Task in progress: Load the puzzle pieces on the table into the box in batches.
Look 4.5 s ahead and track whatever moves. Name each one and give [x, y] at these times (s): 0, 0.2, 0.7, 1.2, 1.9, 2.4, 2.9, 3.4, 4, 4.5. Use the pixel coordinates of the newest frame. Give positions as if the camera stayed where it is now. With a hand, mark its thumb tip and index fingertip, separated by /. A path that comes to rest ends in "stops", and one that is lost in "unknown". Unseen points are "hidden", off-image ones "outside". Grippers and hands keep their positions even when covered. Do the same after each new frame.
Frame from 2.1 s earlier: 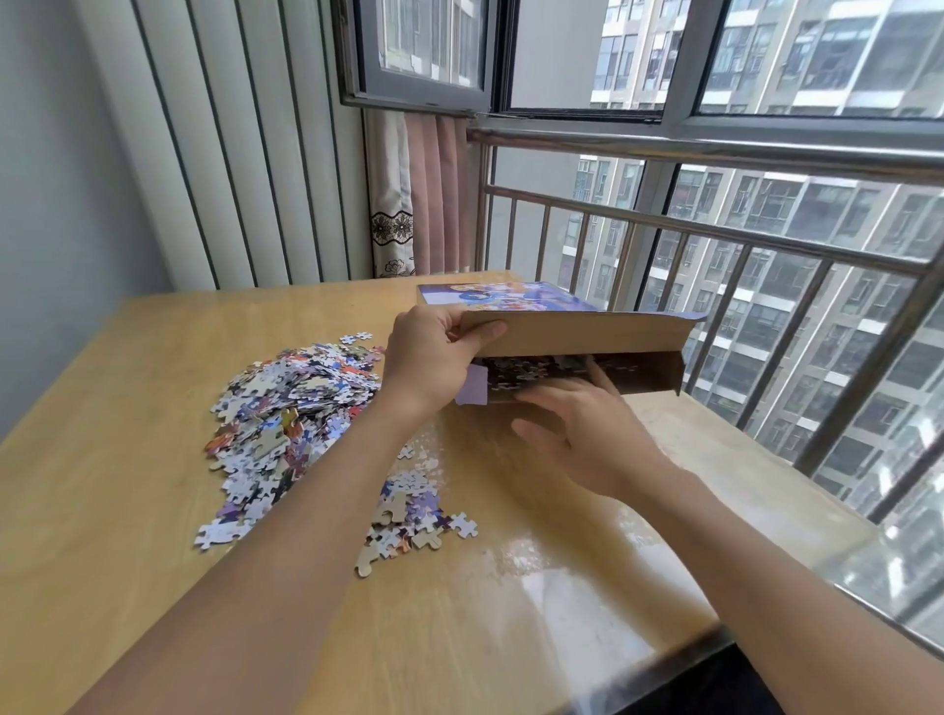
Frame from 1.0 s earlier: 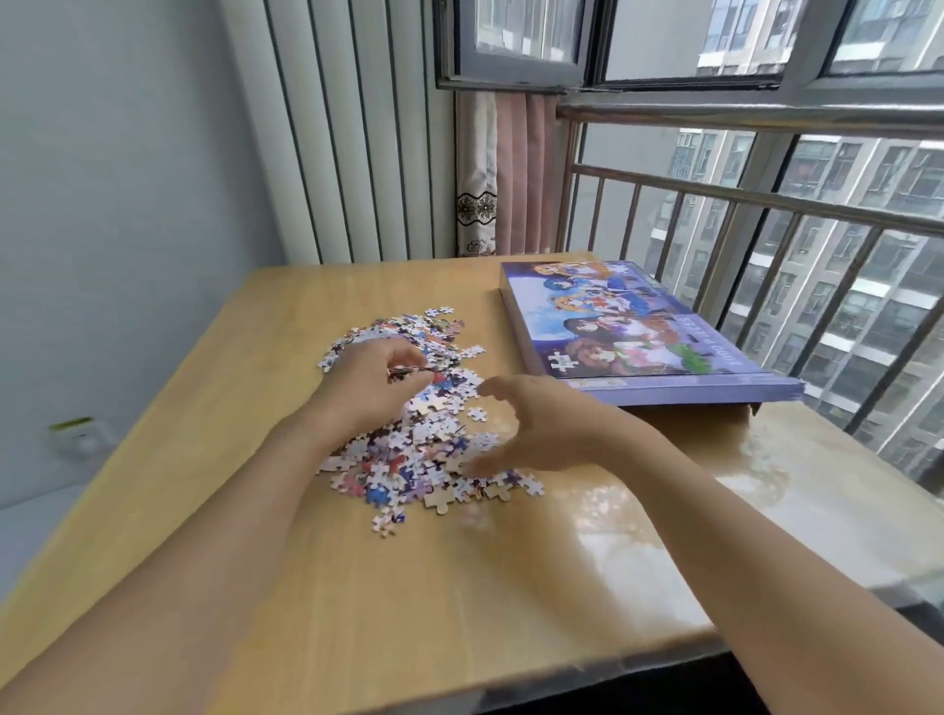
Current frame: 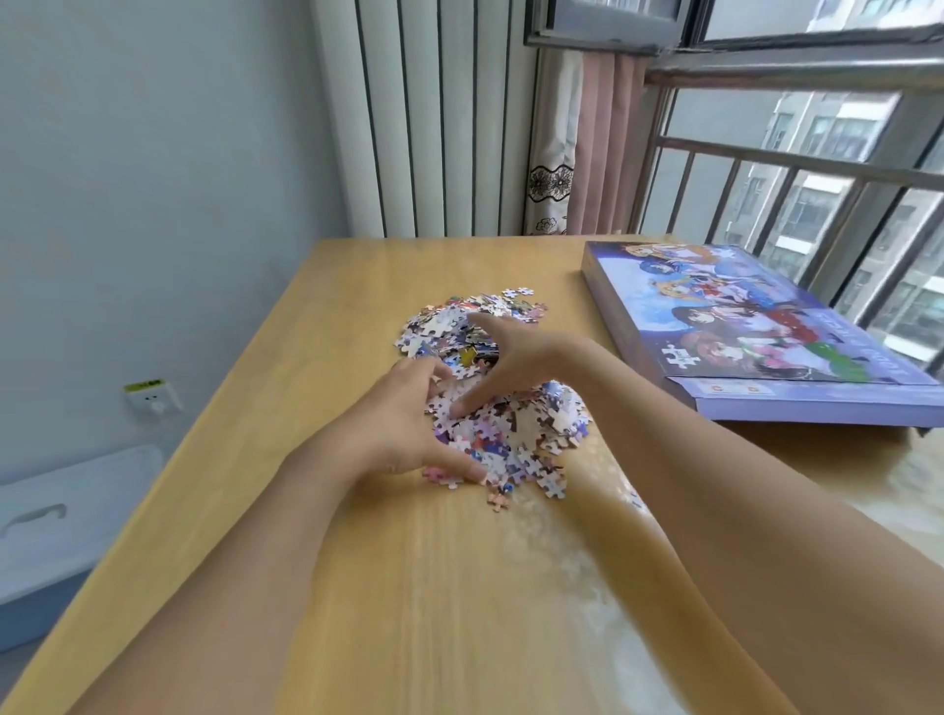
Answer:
purple puzzle box: [730, 327] [730, 327] [730, 327] [730, 327] [730, 327] [730, 327] [730, 327] [744, 309] [766, 301] [782, 285]
handful of puzzle pieces: hidden hidden [483, 366] [490, 334] [524, 317] [582, 352] [675, 469] [784, 403] [784, 356] [780, 323]
left hand: [490, 476]/[459, 372] [471, 383]/[424, 354] [436, 361]/[448, 356] [420, 342]/[430, 344] [419, 339]/[425, 343] [453, 359]/[464, 350] [626, 411]/[663, 346] [729, 315]/[714, 312] [752, 288]/[737, 288] [770, 245]/[771, 231]
right hand: [444, 416]/[466, 317] [452, 402]/[459, 328] [463, 409]/[473, 324] [493, 363]/[492, 330] [501, 336]/[535, 302] [552, 351]/[553, 347] [660, 472]/[647, 450] [770, 389]/[757, 394] [781, 336]/[783, 330] [825, 344]/[832, 342]

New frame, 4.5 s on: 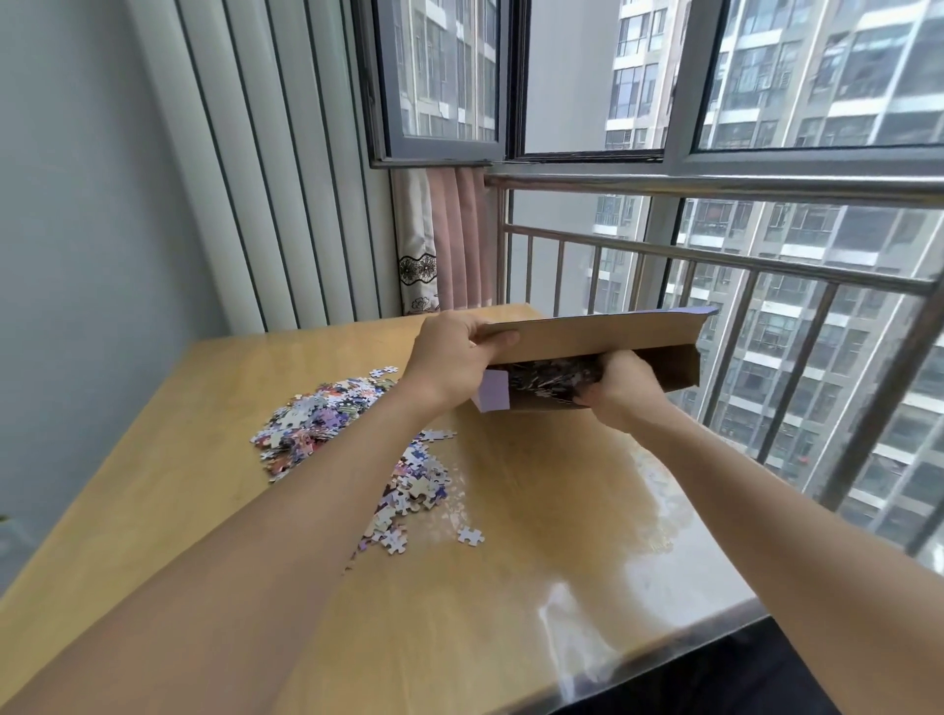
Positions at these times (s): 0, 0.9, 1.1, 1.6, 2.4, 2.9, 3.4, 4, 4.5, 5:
purple puzzle box: [568, 346] [576, 328] [577, 294] [571, 282] [548, 381] stops
handful of puzzle pieces: hidden hidden hidden hidden hidden hidden [358, 479] [361, 453] stops
left hand: [512, 332]/[516, 321] [507, 305]/[506, 306] [493, 263]/[496, 260] [488, 243]/[483, 294] [481, 412]/[488, 410] [314, 459]/[265, 472] [335, 486]/[339, 453] [349, 454]/[341, 429] [340, 444]/[336, 405] [346, 443]/[336, 411]
right hand: [584, 390]/[589, 388] [532, 409]/[527, 374] [566, 342]/[563, 345] [564, 313]/[566, 321] [488, 421]/[480, 424] [383, 545]/[425, 483] [359, 524]/[373, 445] [348, 496]/[371, 440] [354, 482]/[358, 402] [352, 483]/[355, 424]

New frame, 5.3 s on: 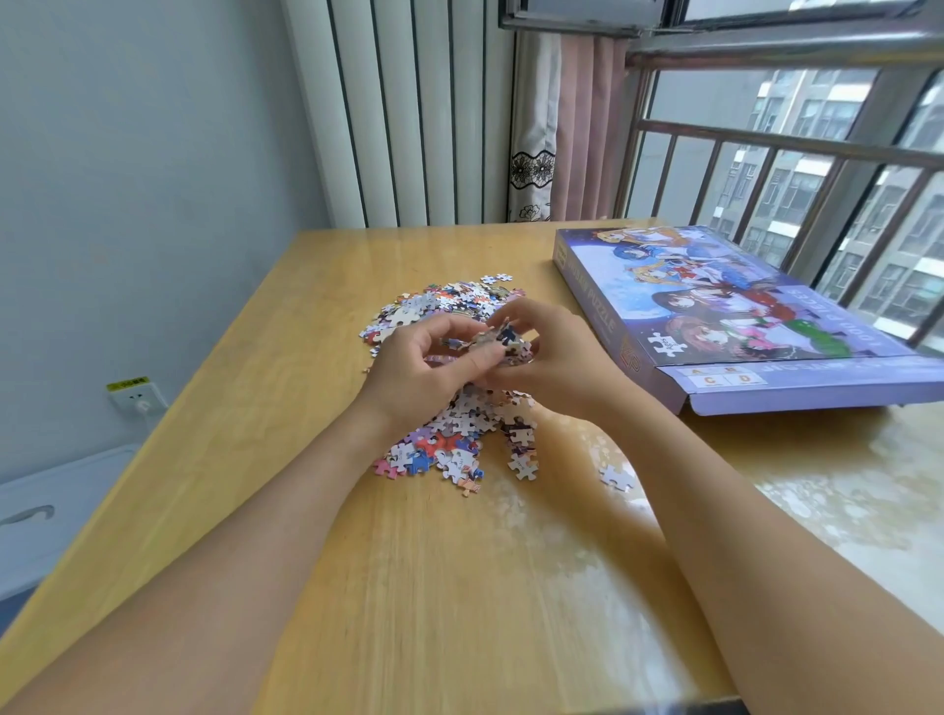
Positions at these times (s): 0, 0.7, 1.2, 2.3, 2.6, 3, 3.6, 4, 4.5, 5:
purple puzzle box: [712, 311] [712, 311] [712, 311] [712, 311] [716, 294] [740, 279] [768, 272] [772, 267] [780, 256] [808, 125]
handful of puzzle pieces: [499, 346] [497, 343] [502, 339] [749, 348] [799, 366] [786, 352] [783, 323] [757, 313] [726, 301] hidden
left hand: [497, 346]/[491, 331] [474, 354]/[482, 334] [478, 339]/[468, 315] [651, 370]/[653, 361] [682, 327]/[677, 337] [688, 260]/[678, 280] [700, 239]/[667, 281] [701, 226]/[665, 275] [689, 219]/[662, 255] [687, 63]/[669, 138]
right hand: [479, 373]/[489, 325] [480, 364]/[485, 316] [474, 359]/[489, 353] [734, 356]/[716, 347] [776, 367]/[748, 357] [753, 330]/[748, 347] [784, 308]/[774, 300] [891, 227]/[774, 224] [782, 314]/[748, 288] [852, 191]/[830, 187]

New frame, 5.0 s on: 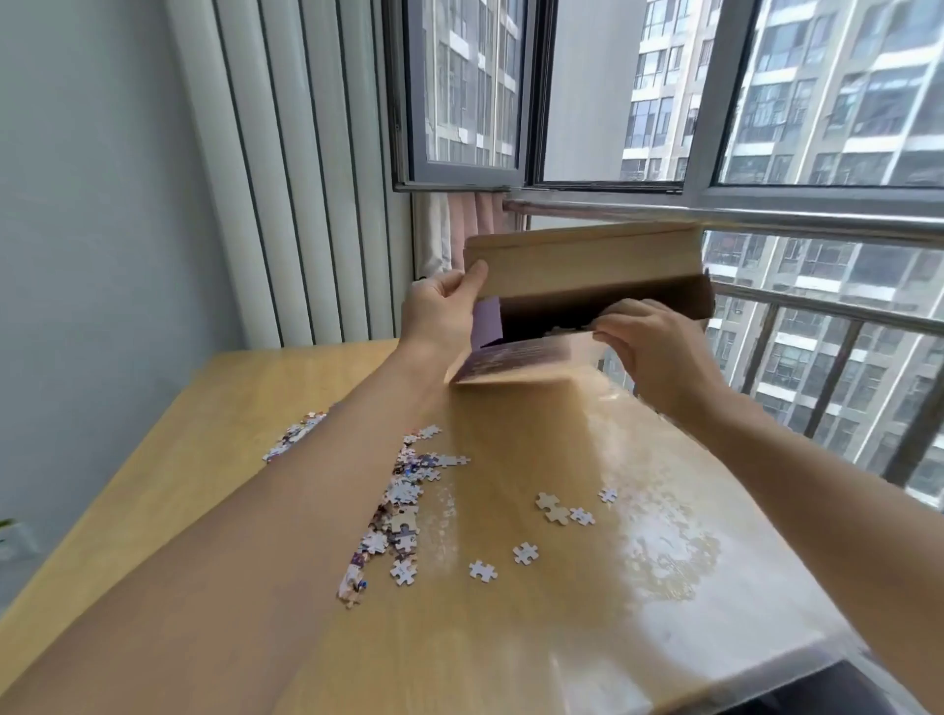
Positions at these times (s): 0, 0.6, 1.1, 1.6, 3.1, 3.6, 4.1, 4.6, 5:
purple puzzle box: [568, 295] [576, 297] [571, 388] [564, 401] [555, 407] stops
handful of puzzle pieces: hidden hidden hidden hidden hidden [339, 455] [342, 454] [357, 440] [379, 403]
left hand: [484, 260]/[484, 301] [493, 269]/[498, 298] [527, 407]/[514, 427] [494, 435]/[486, 457] [302, 451]/[298, 426] [307, 467]/[329, 442] [319, 465]/[339, 445] [310, 462]/[335, 443] [299, 444]/[325, 433]
right hand: [605, 333]/[594, 330] [603, 341]/[590, 341] [538, 496]/[564, 511] [416, 548]/[425, 524] [302, 449]/[330, 435] [326, 497]/[347, 428] [328, 494]/[350, 446] [366, 464]/[366, 446] [371, 421]/[376, 416]

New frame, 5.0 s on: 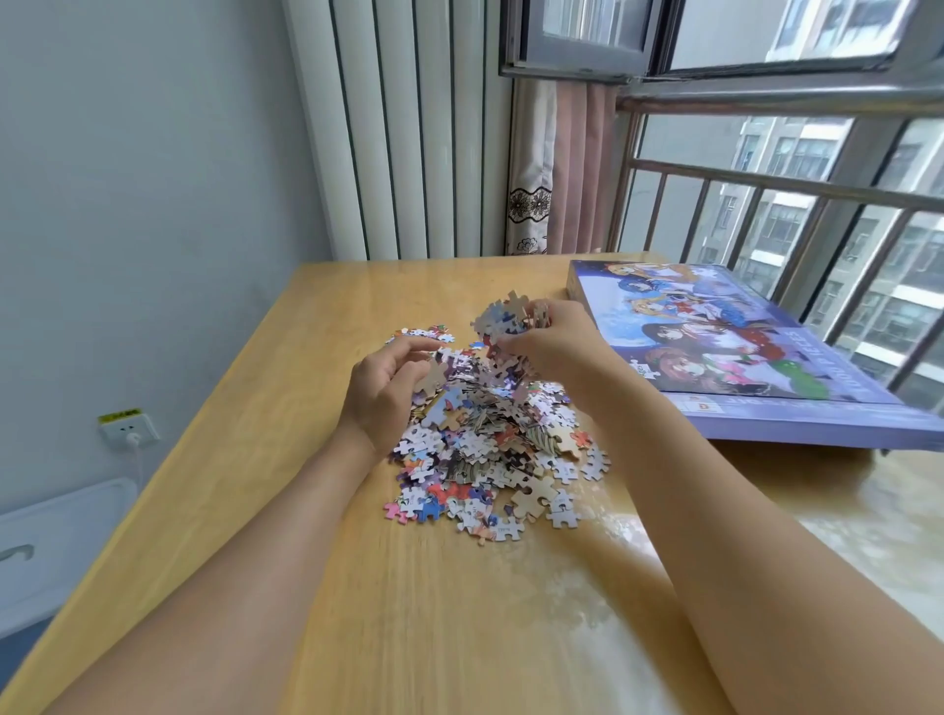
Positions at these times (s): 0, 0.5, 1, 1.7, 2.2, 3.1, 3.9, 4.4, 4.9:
purple puzzle box: [705, 346] [705, 346] [705, 346] [728, 326] [752, 310] [768, 305] [732, 340] [719, 354] [719, 354]
handful of puzzle pieces: [509, 321] [526, 386] [564, 463] [788, 411] [781, 349] [782, 342] hidden hidden hidden
left hand: [422, 361]/[446, 352] [425, 360]/[441, 349] [496, 385]/[507, 356] [699, 323]/[694, 342] [755, 268]/[743, 276] [774, 253]/[768, 250] [750, 370]/[754, 399] [532, 374]/[554, 351] [434, 395]/[418, 385]
right hand: [499, 342]/[504, 337] [514, 367]/[510, 371] [543, 449]/[530, 449] [766, 404]/[742, 407] [791, 327]/[771, 322] [847, 355]/[815, 323] [787, 398]/[756, 410] [691, 411]/[653, 412] [438, 429]/[502, 404]

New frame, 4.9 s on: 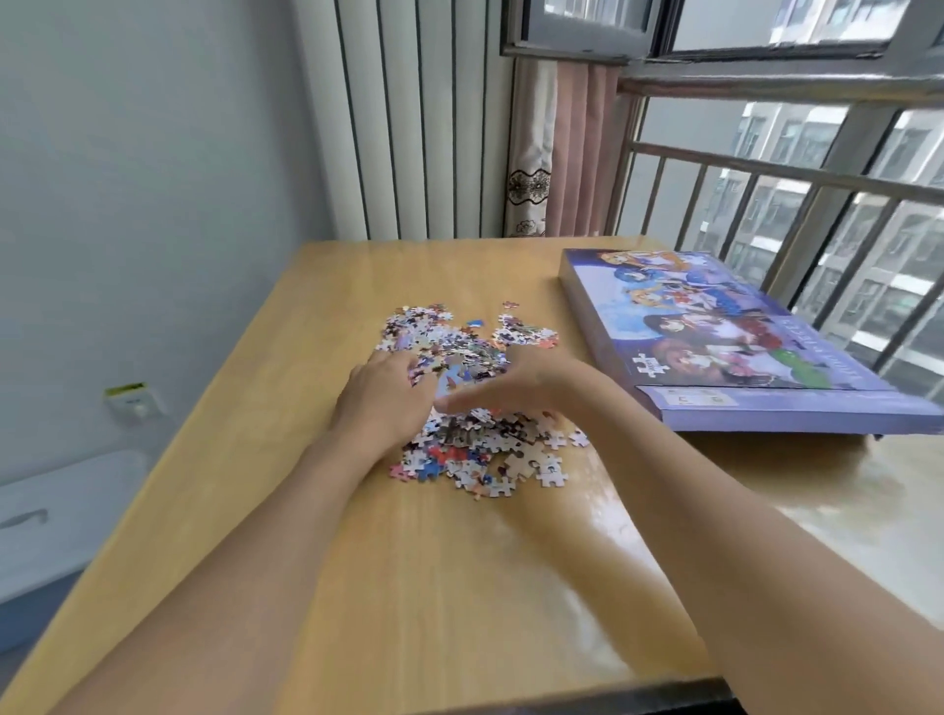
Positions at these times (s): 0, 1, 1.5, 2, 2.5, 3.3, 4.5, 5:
purple puzzle box: [705, 333] [705, 333] [705, 333] [705, 333] [705, 333] [705, 333] [693, 308] [704, 302]
handful of puzzle pieces: hidden [474, 387] [483, 353] [488, 356] [490, 357] [504, 328] [731, 315] [740, 368]
left hand: [431, 369]/[416, 360] [447, 369]/[459, 328] [484, 352]/[470, 329] [475, 358]/[479, 340] [481, 359]/[477, 334] [441, 320]/[455, 327] [651, 341]/[653, 339] [665, 274]/[651, 269]
right hand: [435, 397]/[494, 377] [464, 432]/[458, 339] [482, 367]/[476, 362] [479, 386]/[478, 344] [479, 393]/[501, 370] [489, 350]/[497, 343] [727, 328]/[708, 310] [728, 359]/[717, 363]

